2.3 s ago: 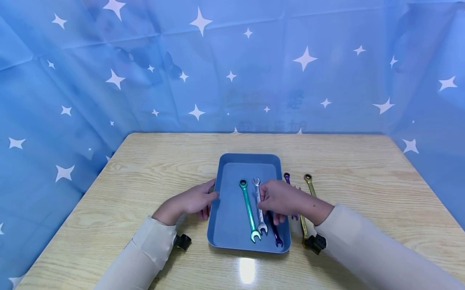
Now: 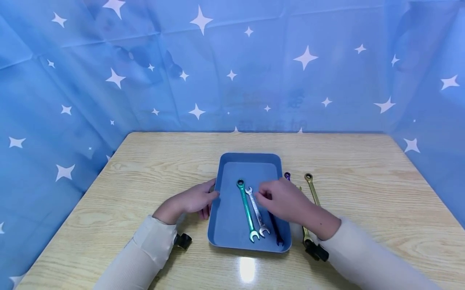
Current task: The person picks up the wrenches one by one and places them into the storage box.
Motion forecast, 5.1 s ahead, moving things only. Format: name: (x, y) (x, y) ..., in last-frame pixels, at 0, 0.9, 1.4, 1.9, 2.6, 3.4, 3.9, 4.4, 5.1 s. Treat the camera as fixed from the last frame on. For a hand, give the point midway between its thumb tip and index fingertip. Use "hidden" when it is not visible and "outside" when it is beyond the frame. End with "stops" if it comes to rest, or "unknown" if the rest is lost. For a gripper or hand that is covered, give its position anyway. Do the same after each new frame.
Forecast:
right hand: (269, 199) (303, 184) (317, 188) (320, 195) (322, 199) (323, 199) (323, 200) (323, 200) (321, 196)

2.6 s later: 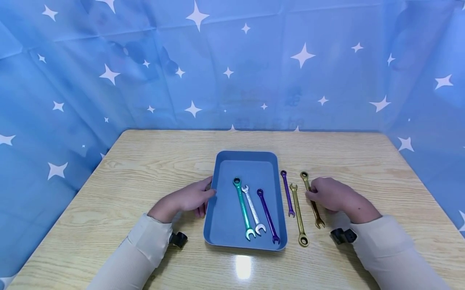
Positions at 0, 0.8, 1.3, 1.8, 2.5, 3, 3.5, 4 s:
gold ratchet wrench: (312, 200) (315, 200) (317, 201) (318, 201) (313, 198) (307, 196) (303, 196) (300, 196)
right hand: (318, 197) (319, 197) (319, 198) (319, 199) (317, 194) (312, 192) (309, 192) (306, 191)

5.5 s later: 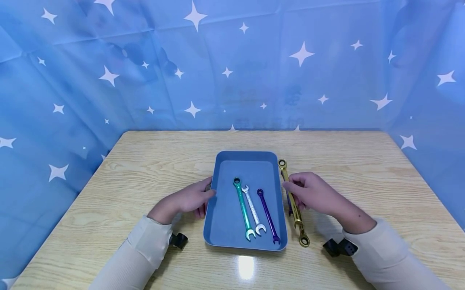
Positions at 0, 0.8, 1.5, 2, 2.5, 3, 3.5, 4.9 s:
gold ratchet wrench: (291, 194) (285, 193) (284, 191) (280, 190) (275, 190) (274, 191) (273, 196) (271, 198)
right hand: (295, 190) (292, 192) (290, 190) (287, 190) (283, 191) (284, 190) (281, 194) (278, 195)

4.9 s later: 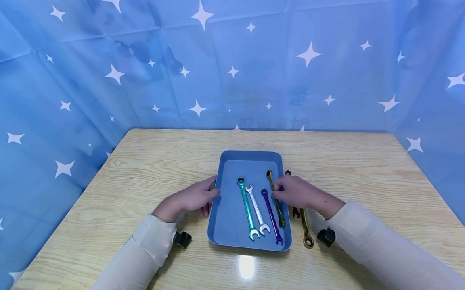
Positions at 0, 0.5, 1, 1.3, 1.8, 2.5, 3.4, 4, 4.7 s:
right hand: (283, 196) (283, 196) (282, 195) (283, 189) (290, 184) (299, 182) (305, 189) (309, 194) (311, 198)

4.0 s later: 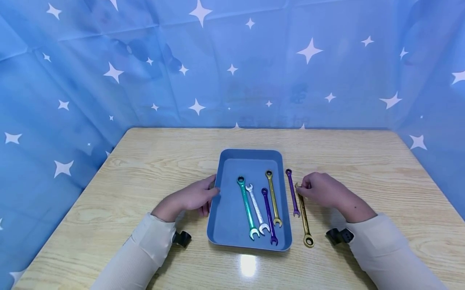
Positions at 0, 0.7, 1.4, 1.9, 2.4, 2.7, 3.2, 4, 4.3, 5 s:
large gold ratchet wrench: (304, 214) (304, 215) (305, 215) (306, 215) (308, 216) (309, 216) (311, 215) (313, 212) (310, 208) (308, 203)
right hand: (309, 194) (311, 197) (311, 197) (311, 202) (311, 203) (312, 202) (311, 203) (314, 197) (312, 191) (310, 188)

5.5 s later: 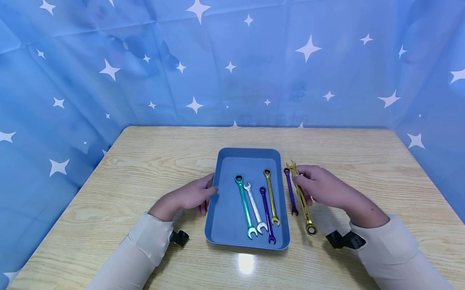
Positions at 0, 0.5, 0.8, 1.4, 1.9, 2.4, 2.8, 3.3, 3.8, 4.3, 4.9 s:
large gold ratchet wrench: (302, 197) (297, 191) (293, 190) (289, 192) (283, 196) (279, 201) (278, 204) (275, 206) (274, 208) stops
right hand: (304, 182) (303, 177) (300, 177) (298, 179) (291, 184) (287, 188) (284, 191) (281, 197) (277, 197) (274, 199) (273, 200)

